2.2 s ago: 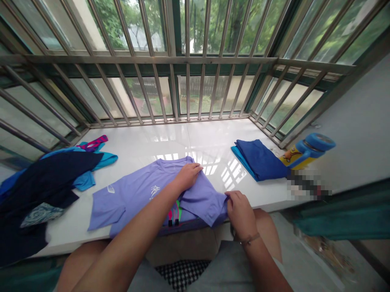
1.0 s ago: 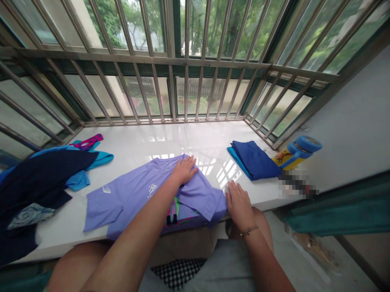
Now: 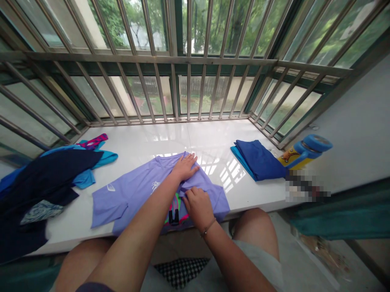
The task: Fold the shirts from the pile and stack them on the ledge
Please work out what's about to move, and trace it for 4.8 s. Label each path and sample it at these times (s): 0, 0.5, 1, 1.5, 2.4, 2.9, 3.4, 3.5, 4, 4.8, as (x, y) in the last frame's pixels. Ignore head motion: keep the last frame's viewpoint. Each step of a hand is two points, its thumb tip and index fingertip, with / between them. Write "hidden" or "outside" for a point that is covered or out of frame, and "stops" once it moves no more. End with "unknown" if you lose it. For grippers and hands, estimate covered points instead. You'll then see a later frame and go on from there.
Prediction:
left hand: (198, 166)/(198, 158) (197, 163)/(198, 158) (197, 166)/(195, 155) (196, 165)/(192, 153) (190, 160)/(191, 158) (184, 157)/(189, 157) (185, 155)/(189, 155) (185, 155)/(189, 155) (186, 155)/(189, 155) (188, 158)/(191, 158)
right hand: (185, 198)/(186, 197) (190, 197)/(189, 200) (207, 194)/(212, 181) (220, 199)/(219, 185) (217, 199)/(216, 187) (188, 161)/(192, 162) (190, 161)/(192, 162) (188, 161)/(191, 162) stops

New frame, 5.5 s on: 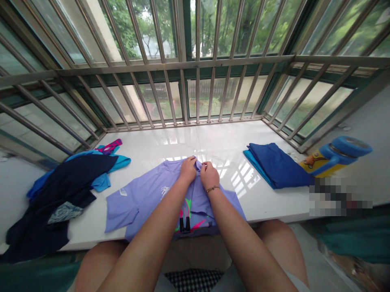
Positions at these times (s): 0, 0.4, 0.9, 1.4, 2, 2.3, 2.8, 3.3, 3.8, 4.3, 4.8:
left hand: (193, 166)/(198, 160) (192, 167)/(198, 159) (195, 162)/(198, 159) (198, 165)/(199, 159) (199, 165)/(198, 159) (199, 165)/(197, 159) (199, 165)/(196, 157) (180, 171)/(180, 163) (140, 211)/(140, 202) (120, 201)/(119, 207) (124, 202)/(125, 203)
right hand: (205, 165)/(203, 164) (189, 201)/(194, 195) (191, 211)/(194, 211) (206, 203)/(205, 194) (239, 202)/(236, 191) (224, 204)/(221, 188) (207, 205)/(211, 190) stops

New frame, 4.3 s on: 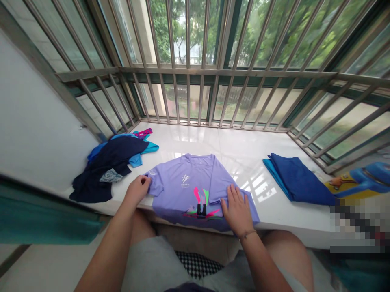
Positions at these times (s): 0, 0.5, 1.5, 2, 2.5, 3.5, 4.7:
lavender T-shirt: (196, 190) (197, 190) (198, 191) (201, 192) stops
left hand: (150, 178)/(148, 183) (156, 178)/(155, 180) (155, 191)/(163, 189) (171, 172)/(173, 171) (177, 167)/(177, 165) (187, 159)/(187, 155) (184, 157)/(186, 159)
right hand: (223, 199)/(228, 187) (223, 200)/(228, 187) (221, 197)/(222, 188) (191, 190)/(193, 191) (191, 199)/(189, 200) (190, 205)/(186, 203) (195, 195)/(192, 192)

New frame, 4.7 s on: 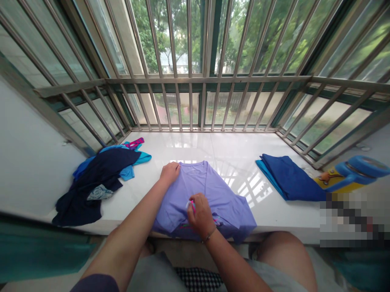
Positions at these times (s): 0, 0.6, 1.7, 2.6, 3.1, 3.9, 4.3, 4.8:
lavender T-shirt: (200, 200) (199, 201) (199, 200) (196, 186) (196, 195) (196, 200) (198, 192) (198, 200)
left hand: (178, 165)/(180, 166) (150, 212)/(158, 206) (181, 169)/(184, 166) (189, 138)/(186, 138) (175, 196)/(179, 193) (179, 171)/(178, 168) (180, 152)/(177, 152) (167, 200)/(168, 200)
right hand: (191, 204)/(188, 202) (188, 205)/(184, 207) (201, 183)/(199, 184) (215, 138)/(216, 139) (221, 199)/(217, 197) (222, 175)/(224, 171) (225, 153)/(225, 153) (234, 204)/(230, 200)

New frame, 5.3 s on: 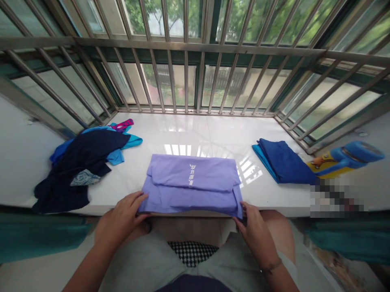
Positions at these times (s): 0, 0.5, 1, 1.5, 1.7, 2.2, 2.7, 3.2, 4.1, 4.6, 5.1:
lavender T-shirt: (193, 186) (193, 191) (191, 191) (191, 190) (192, 194) (192, 195) (191, 191) (191, 196) (193, 184) stops
left hand: (145, 208)/(146, 196) (133, 212)/(138, 207) (136, 214)/(135, 211) (138, 212)/(135, 208) (135, 211)/(133, 208) (133, 215)/(132, 213) (136, 215)/(134, 214) (130, 212)/(127, 216) (150, 190)/(148, 181) (144, 179)/(142, 183) (148, 180)/(144, 178)
right hand: (237, 215)/(240, 203) (255, 218)/(252, 212) (246, 218)/(248, 217) (240, 211)/(239, 214) (250, 214)/(247, 215) (242, 225)/(243, 226) (238, 218)/(239, 222) (251, 213)/(248, 217) (240, 195)/(241, 190) (240, 185)/(240, 187) (238, 183)/(240, 184)

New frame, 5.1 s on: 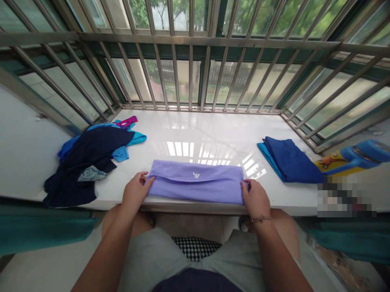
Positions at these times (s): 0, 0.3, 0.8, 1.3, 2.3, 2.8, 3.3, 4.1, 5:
lavender T-shirt: (196, 182) (196, 181) (196, 181) (222, 182) (213, 179) (201, 179) stops
left hand: (153, 177)/(148, 175) (152, 173)/(148, 173) (153, 173)/(149, 172) (171, 177)/(172, 177) (177, 178)/(178, 179) (174, 180)/(178, 179) (174, 177)/(170, 186) (175, 179)/(175, 183) (174, 179)/(174, 184)
right hand: (243, 182)/(244, 183) (245, 180)/(246, 181) (237, 184)/(243, 185) (267, 178)/(273, 178) (234, 166)/(238, 163) (186, 188)/(183, 181) (174, 186)/(182, 181) (177, 184)/(181, 184) (177, 185)/(178, 185)

